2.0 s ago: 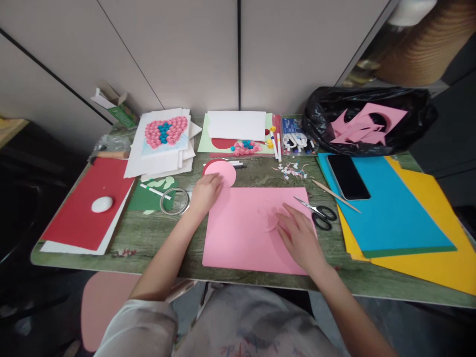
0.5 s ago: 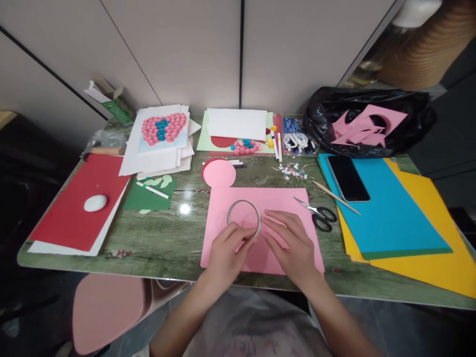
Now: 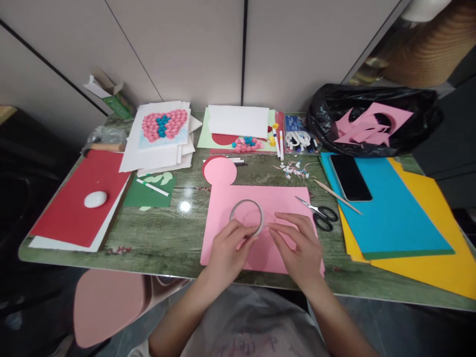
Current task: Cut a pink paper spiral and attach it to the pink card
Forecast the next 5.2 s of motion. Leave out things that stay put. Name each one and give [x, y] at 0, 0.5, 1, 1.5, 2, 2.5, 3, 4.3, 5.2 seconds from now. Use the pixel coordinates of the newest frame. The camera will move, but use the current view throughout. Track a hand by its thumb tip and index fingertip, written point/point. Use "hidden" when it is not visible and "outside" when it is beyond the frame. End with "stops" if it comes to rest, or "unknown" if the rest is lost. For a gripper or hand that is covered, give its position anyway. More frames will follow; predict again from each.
roll of double-sided tape: [246, 217] [247, 215] [249, 215] [254, 235] [204, 208] stops
small white piece of tape: hidden hidden hidden hidden [285, 213] [270, 231] [269, 230] [281, 236] [286, 245]
left hand: [255, 237]/[259, 230] [257, 234]/[262, 228] [254, 238]/[263, 233] [257, 256]/[267, 253] [216, 226]/[214, 213] [273, 234]/[272, 236] [270, 233]/[270, 234] [284, 258]/[278, 232] [283, 264]/[282, 240]
right hand: [274, 232]/[268, 228] [274, 226]/[269, 222] [274, 228]/[273, 231] [276, 225]/[277, 228] [294, 218]/[286, 214] [284, 235]/[272, 232] [286, 228]/[284, 226] [284, 240]/[284, 237] [289, 249]/[292, 254]

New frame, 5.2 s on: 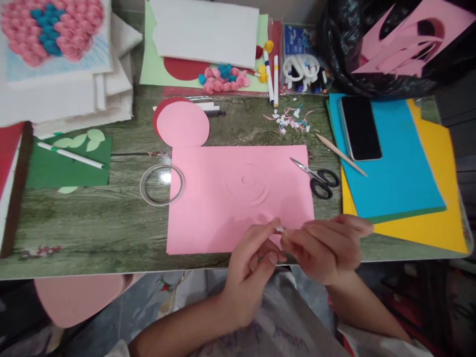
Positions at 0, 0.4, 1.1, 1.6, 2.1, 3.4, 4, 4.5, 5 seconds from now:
small white piece of tape: [280, 229] [282, 234] [285, 244] [286, 252] [258, 180] [247, 179] stops
left hand: [274, 256]/[275, 226] [276, 262]/[275, 231] [279, 268]/[280, 236] [265, 253]/[270, 224] [233, 205]/[246, 188] [235, 199]/[244, 185] stops
right hand: [282, 234]/[287, 241] [285, 237]/[290, 246] [292, 244]/[298, 255] [292, 252]/[296, 262] [261, 179]/[262, 186] [253, 180]/[252, 182] [252, 179]/[252, 181] [256, 174]/[254, 181] [256, 176]/[254, 176]

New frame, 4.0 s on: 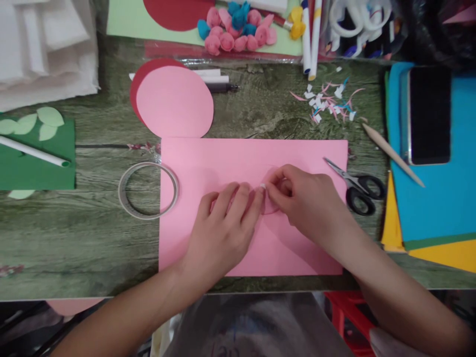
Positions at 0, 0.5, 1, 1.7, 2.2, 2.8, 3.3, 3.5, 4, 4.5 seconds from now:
right hand: [270, 186]/[271, 190] [279, 182]/[274, 189] [278, 184]/[273, 182] [279, 194]/[277, 199] [274, 191]/[277, 195] [274, 186]/[276, 191] [276, 195]/[273, 194] stops

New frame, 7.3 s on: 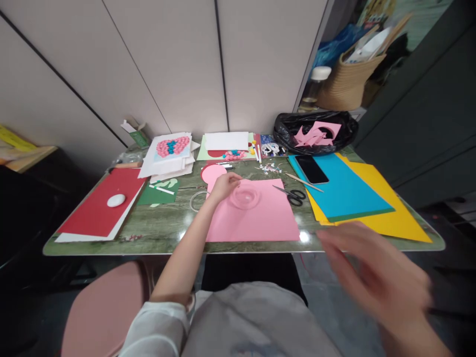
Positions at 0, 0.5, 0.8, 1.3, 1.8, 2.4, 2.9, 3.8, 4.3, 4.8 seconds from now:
pink paper spiral: [245, 195] [244, 193] [247, 190] [243, 175] [247, 155] [247, 158] [246, 157] [248, 156] stops
pointed wooden stick: [305, 182] [305, 182] [303, 182] [293, 141] [282, 118] [275, 121] [280, 116] [279, 114] [287, 110] [289, 112]
left hand: [239, 183]/[242, 181] [246, 183]/[244, 180] [247, 178]/[244, 179] [248, 162]/[247, 171] [254, 139]/[252, 149] [252, 141]/[251, 148] [256, 142]/[252, 146] [258, 145]/[253, 141] [262, 142]/[255, 140] [261, 142]/[258, 140]

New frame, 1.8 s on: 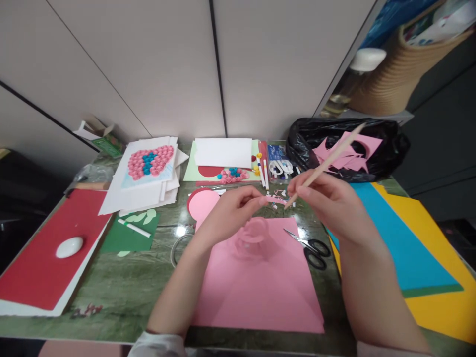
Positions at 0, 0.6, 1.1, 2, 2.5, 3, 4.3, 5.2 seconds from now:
pink paper spiral: [254, 228] [254, 231] [252, 233] [257, 237] [260, 240] [261, 239] [263, 240] [258, 240]
pointed wooden stick: [324, 166] [306, 163] [319, 160] [319, 159] [342, 159] [347, 167] [350, 165] [337, 221]
left hand: [268, 198]/[262, 211] [263, 197]/[260, 203] [270, 202]/[262, 204] [276, 212]/[265, 201] [283, 208]/[271, 203] [280, 206]/[274, 203] [280, 209]/[284, 205] [277, 201]/[273, 195]
right hand: [296, 190]/[295, 190] [282, 189]/[283, 190] [281, 192]/[281, 192] [282, 191]/[286, 192] [286, 194]/[289, 194] [285, 194]/[293, 188] [287, 190]/[296, 195] [285, 192]/[280, 186]

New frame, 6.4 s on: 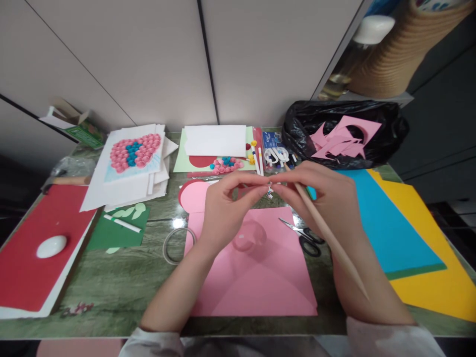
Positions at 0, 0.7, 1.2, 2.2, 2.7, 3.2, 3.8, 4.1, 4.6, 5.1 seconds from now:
left hand: [267, 188]/[267, 182] [267, 188]/[266, 184] [268, 189]/[268, 184] [268, 190]/[269, 185] [265, 191]/[274, 187] [266, 189]/[272, 186] [267, 191]/[274, 187] [267, 191]/[274, 186] [268, 194]/[277, 188] [270, 200]/[284, 192]
right hand: [275, 188]/[269, 185] [277, 186]/[269, 185] [279, 185]/[272, 186] [276, 187]/[278, 189] [274, 190]/[284, 194] [280, 190]/[278, 188] [281, 190]/[280, 193] [280, 191]/[282, 195] [280, 194]/[287, 198] [279, 198]/[290, 200]

